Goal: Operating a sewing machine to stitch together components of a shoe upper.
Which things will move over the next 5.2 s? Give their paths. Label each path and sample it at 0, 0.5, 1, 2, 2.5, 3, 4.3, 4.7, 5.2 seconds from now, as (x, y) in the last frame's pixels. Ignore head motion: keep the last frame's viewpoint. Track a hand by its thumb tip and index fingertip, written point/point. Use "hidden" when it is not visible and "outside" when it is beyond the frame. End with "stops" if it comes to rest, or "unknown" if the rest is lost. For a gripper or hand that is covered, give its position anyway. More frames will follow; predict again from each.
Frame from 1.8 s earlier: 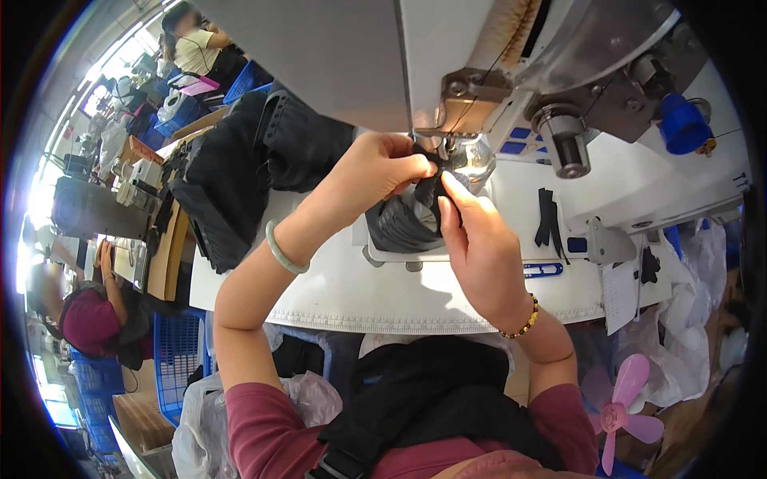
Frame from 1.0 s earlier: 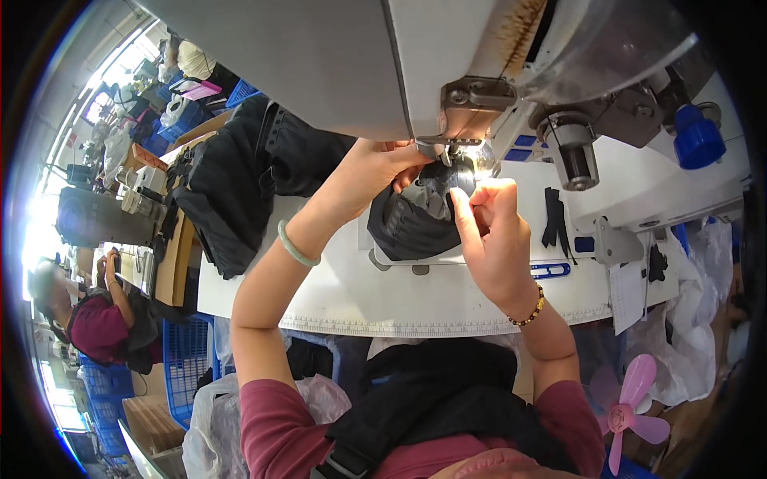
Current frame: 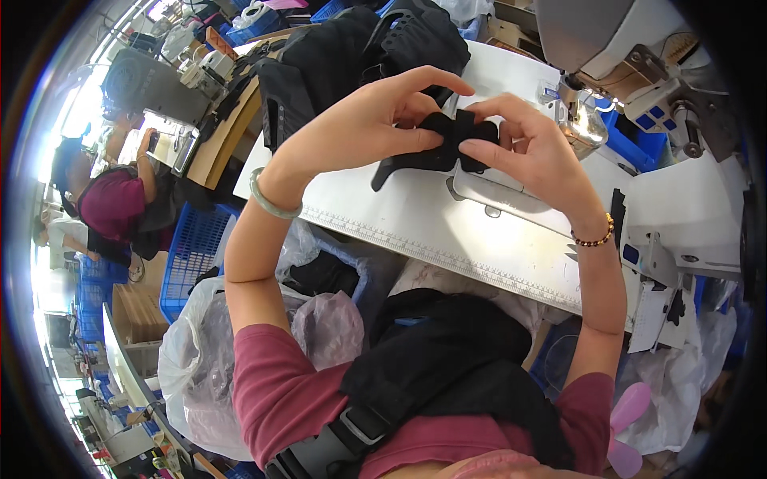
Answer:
black fabric shoe upper: (429, 151) (443, 164) (435, 168) (293, 117) (296, 126) (301, 103) stops
black fabric shoe upper: hidden hidden hidden hidden hidden hidden (351, 16) (308, 80) (460, 171)
left hand: (434, 144)/(467, 93) (448, 147)/(460, 108) (391, 151)/(378, 147) (259, 102)/(260, 101) (271, 89)/(278, 87) (235, 80)/(238, 76) (364, 44)/(370, 41) (332, 116)/(320, 96) (399, 140)/(445, 148)
right hand: (475, 150)/(471, 119) (486, 204)/(472, 192) (473, 202)/(484, 190) (283, 193)/(286, 177) (284, 206)/(286, 193) (288, 179)/(291, 165) (469, 168)/(475, 114) (433, 101)/(400, 62) (472, 226)/(454, 227)

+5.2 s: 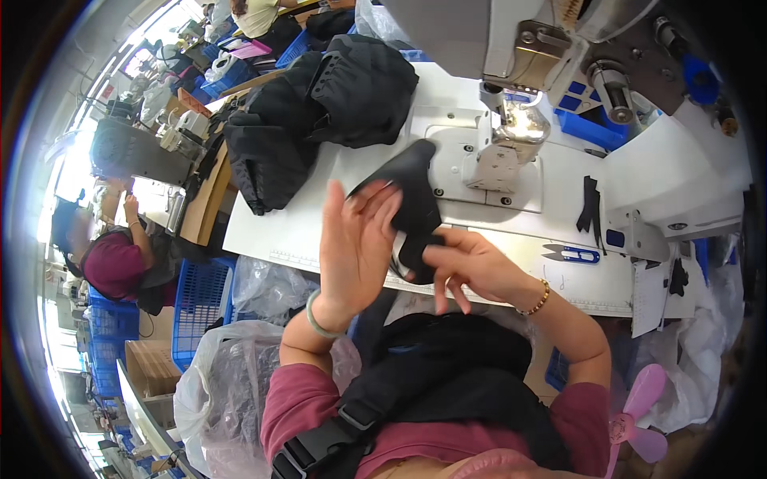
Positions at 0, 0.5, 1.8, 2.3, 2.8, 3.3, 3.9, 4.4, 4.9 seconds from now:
black fabric shoe upper: (407, 201) (477, 169) (473, 153) stops
short black webbing strip: hidden hidden hidden (586, 210) (544, 231) (534, 217) (529, 220) (518, 212) (516, 220)
left hand: (338, 187)/(386, 184) (480, 106)/(479, 120) (463, 158)/(456, 147) (479, 224)/(489, 220) (531, 213)/(555, 197) (529, 220)/(535, 203) (524, 218)/(526, 210) (516, 205)/(512, 204) (505, 220)/(503, 220)
right hand: (426, 251)/(415, 254) (503, 150)/(497, 161) (575, 222)/(579, 217) (587, 205)/(590, 208) (552, 232)/(548, 224) (541, 219)/(543, 213) (537, 217)/(541, 212) (524, 219)/(530, 198) (518, 237)/(521, 210)

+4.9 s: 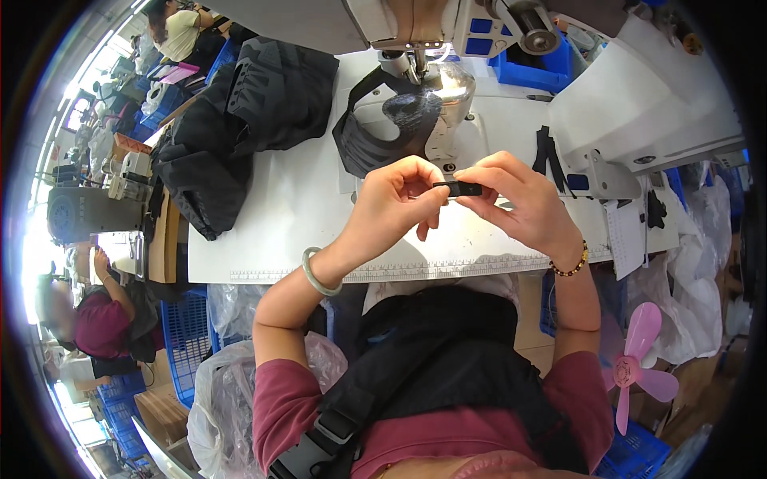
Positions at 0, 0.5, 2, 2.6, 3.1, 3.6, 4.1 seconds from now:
black fabric shoe upper: (386, 127) (386, 127) (384, 148) (380, 148) (380, 152) (380, 141) (385, 143)
short black webbing strip: (458, 188) (390, 103) (413, 119) (411, 117) (410, 117) (417, 102) (419, 103)
left hand: (445, 191)/(444, 191) (380, 115)/(383, 118) (404, 99)/(400, 115) (413, 91)/(414, 93) (404, 92)/(405, 99) (400, 71)/(402, 77) (402, 75)/(395, 93)
right hand: (464, 206)/(461, 177) (439, 145)/(451, 123) (429, 142)/(433, 113) (424, 141)/(429, 110) (418, 141)/(425, 110) (421, 121)/(441, 104) (428, 129)/(451, 117)

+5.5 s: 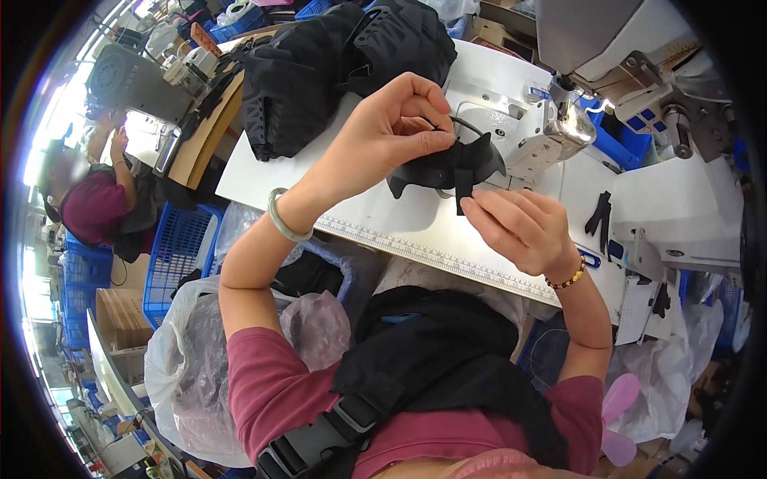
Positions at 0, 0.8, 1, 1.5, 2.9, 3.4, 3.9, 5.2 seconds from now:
black fabric shoe upper: (441, 165) (490, 259) (479, 265) (464, 281) stops
short black webbing strip: (464, 189) (489, 213) (481, 215) hidden hidden hidden hidden hidden
blue thread snips: (586, 257) (586, 257) (572, 252) (500, 246) (501, 241) (501, 243) stops
left hand: (449, 139)/(443, 111) (482, 224)/(491, 200) (479, 225)/(491, 203) (478, 236)/(488, 227) (472, 236)/(479, 232) (469, 237)/(476, 235) (466, 237)/(474, 235) (461, 235)/(472, 233)
right hand: (481, 215)/(472, 206) (565, 234)/(565, 219) (580, 268)/(583, 249) (510, 256)/(517, 234) (506, 252)/(508, 240) (502, 254)/(504, 238) (499, 254)/(502, 241) (497, 257)/(501, 241)

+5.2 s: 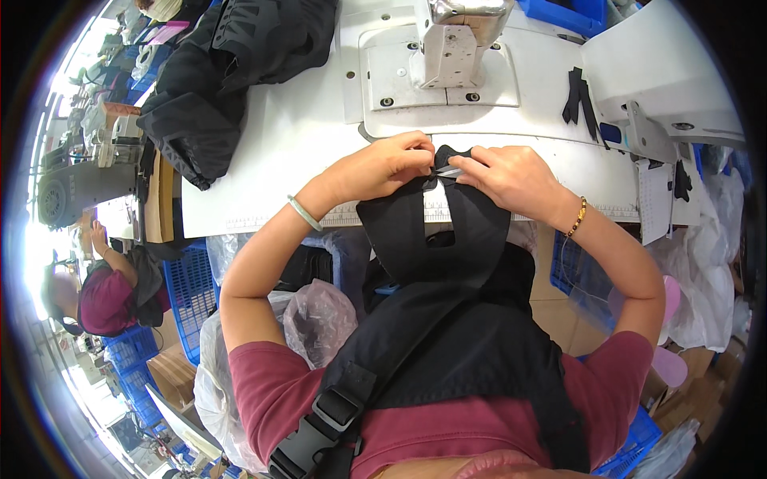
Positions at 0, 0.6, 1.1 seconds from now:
black fabric shoe upper: (436, 222) (435, 221) (428, 198)
blue thread snips: (457, 172) (454, 172) (476, 178)
left hand: (417, 175)/(427, 169) (410, 163)/(408, 158) (425, 160)/(429, 151)
right hand: (466, 185)/(465, 165) (467, 186)/(462, 166) (481, 168)/(465, 146)

